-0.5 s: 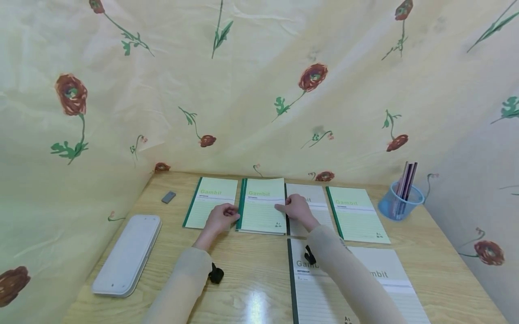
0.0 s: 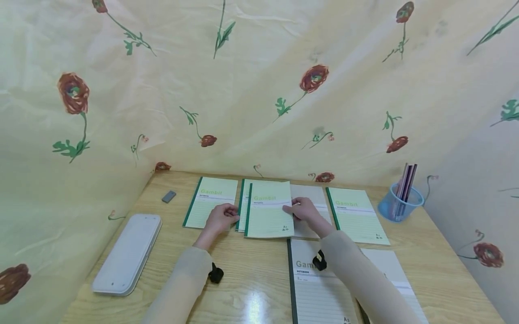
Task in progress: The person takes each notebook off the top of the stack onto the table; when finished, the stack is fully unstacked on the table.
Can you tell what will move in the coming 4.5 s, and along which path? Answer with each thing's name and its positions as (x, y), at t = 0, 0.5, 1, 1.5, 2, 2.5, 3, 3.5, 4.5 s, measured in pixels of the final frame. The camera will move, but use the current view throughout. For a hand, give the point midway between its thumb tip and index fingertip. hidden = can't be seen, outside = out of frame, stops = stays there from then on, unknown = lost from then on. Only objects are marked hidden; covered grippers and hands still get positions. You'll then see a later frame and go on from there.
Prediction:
light green Gambit notebook: (269, 209) (272, 226) (267, 260) (259, 276) (259, 279) stops
right hand: (295, 208) (299, 225) (296, 258) (288, 274) (287, 279) (289, 279) (290, 278) (289, 277) (292, 218)

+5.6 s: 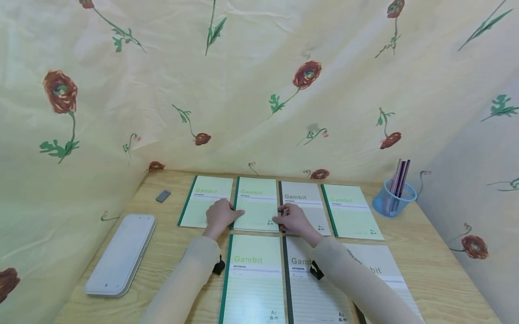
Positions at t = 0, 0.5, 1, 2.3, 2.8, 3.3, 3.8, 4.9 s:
light green Gambit notebook: (256, 202) (254, 201) (251, 202) (196, 232) (187, 270) (188, 274) stops
left hand: (247, 214) (242, 210) (239, 206) (183, 237) (173, 273) (173, 279) (171, 285) (176, 270)

